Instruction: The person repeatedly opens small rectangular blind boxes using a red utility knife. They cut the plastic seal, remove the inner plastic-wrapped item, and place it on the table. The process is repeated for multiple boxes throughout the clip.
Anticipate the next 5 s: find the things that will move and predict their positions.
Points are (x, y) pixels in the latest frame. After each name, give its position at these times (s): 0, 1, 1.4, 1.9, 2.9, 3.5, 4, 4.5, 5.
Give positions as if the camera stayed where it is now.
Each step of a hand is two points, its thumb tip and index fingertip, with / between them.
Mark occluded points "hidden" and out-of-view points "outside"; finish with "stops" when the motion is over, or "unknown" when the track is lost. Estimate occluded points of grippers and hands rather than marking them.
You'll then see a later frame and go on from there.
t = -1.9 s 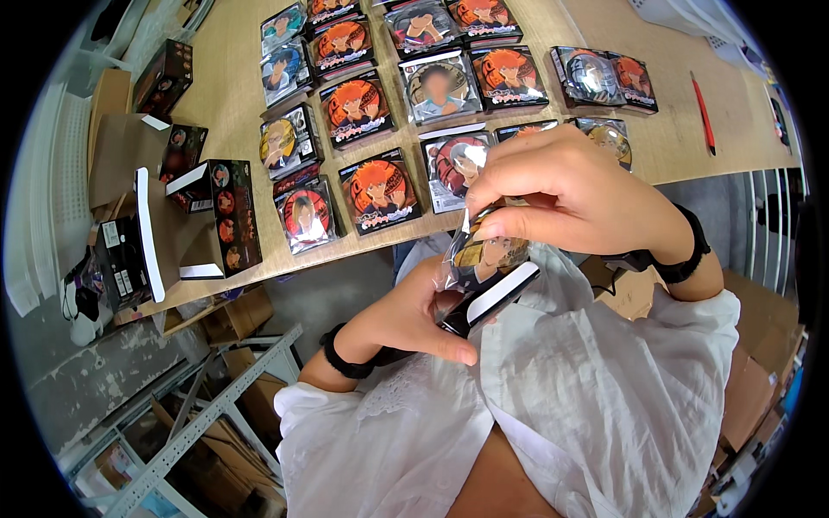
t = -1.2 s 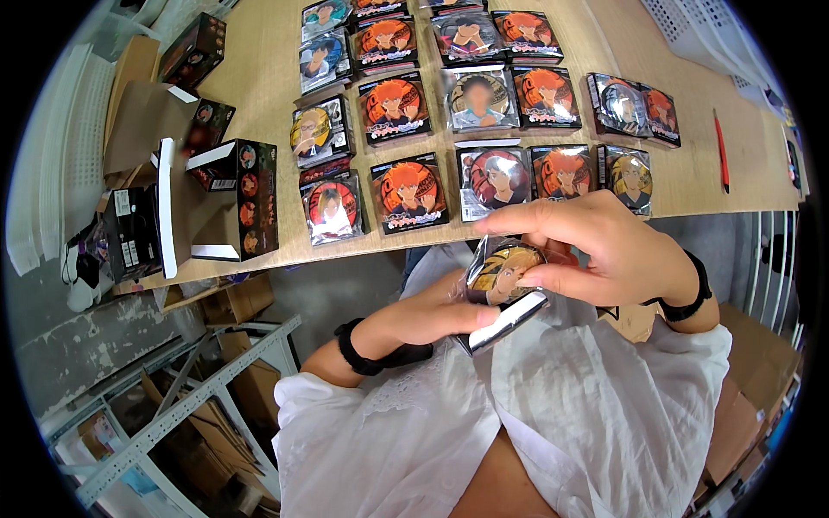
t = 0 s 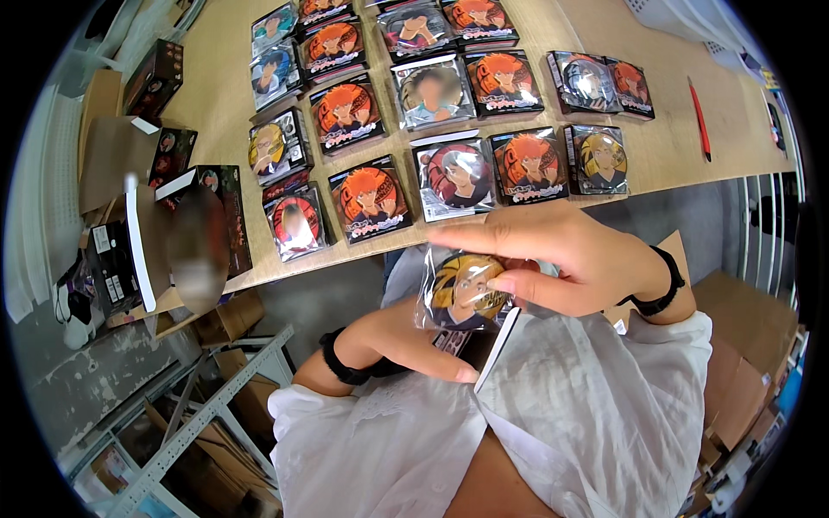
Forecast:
plastic-wrapped yellow character badge: (464, 289) (530, 293) (505, 322) (504, 344) hidden hidden hidden hidden hidden
small black and orange blind box: (477, 344) (499, 319) (492, 323) (493, 328) (490, 322) (492, 309) (492, 309) (501, 338) (508, 332)
left hand: (473, 382)/(512, 302) (489, 382)/(536, 275) (482, 386)/(534, 279) (486, 392)/(531, 278) (500, 363)/(519, 276) (507, 362)/(520, 256) (502, 369)/(521, 264) (502, 390)/(552, 303) (480, 395)/(544, 265)
right hand: (503, 269)/(433, 233) (562, 272)/(525, 286) (539, 311)/(519, 312) (537, 342)/(514, 329) (526, 337)/(517, 323) (515, 331)/(513, 307) (523, 312)/(523, 290) (520, 363)/(491, 284) (535, 355)/(525, 305)

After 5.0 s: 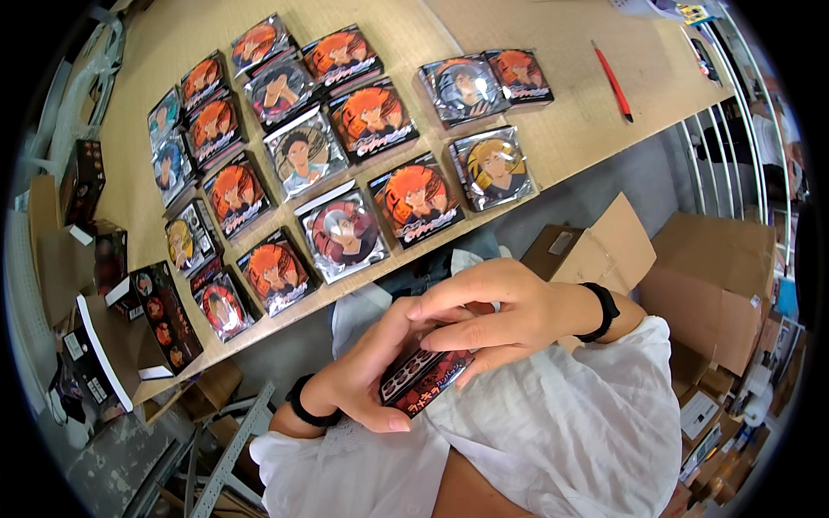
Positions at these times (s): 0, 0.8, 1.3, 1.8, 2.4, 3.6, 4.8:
small black and orange blind box: (430, 370) (552, 144) stops
small black and orange blind box: hidden hidden hidden hidden hidden (277, 370) (360, 350)
red utility knife: (613, 83) (613, 83) (613, 83) (613, 83) (613, 83) (614, 71) (379, 334)
left hand: (404, 441)/(448, 300) (354, 406)/(359, 337) (262, 418)/(248, 358) (144, 358)/(130, 343) (139, 315)/(126, 312) (234, 362)/(280, 315) (394, 408)/(369, 295)
right hand: (462, 386)/(435, 345) (557, 113)/(564, 115) (566, 112)/(567, 111) (591, 108)/(585, 109) (590, 120)/(587, 120) (623, 90)/(624, 85) (402, 348)/(342, 316)

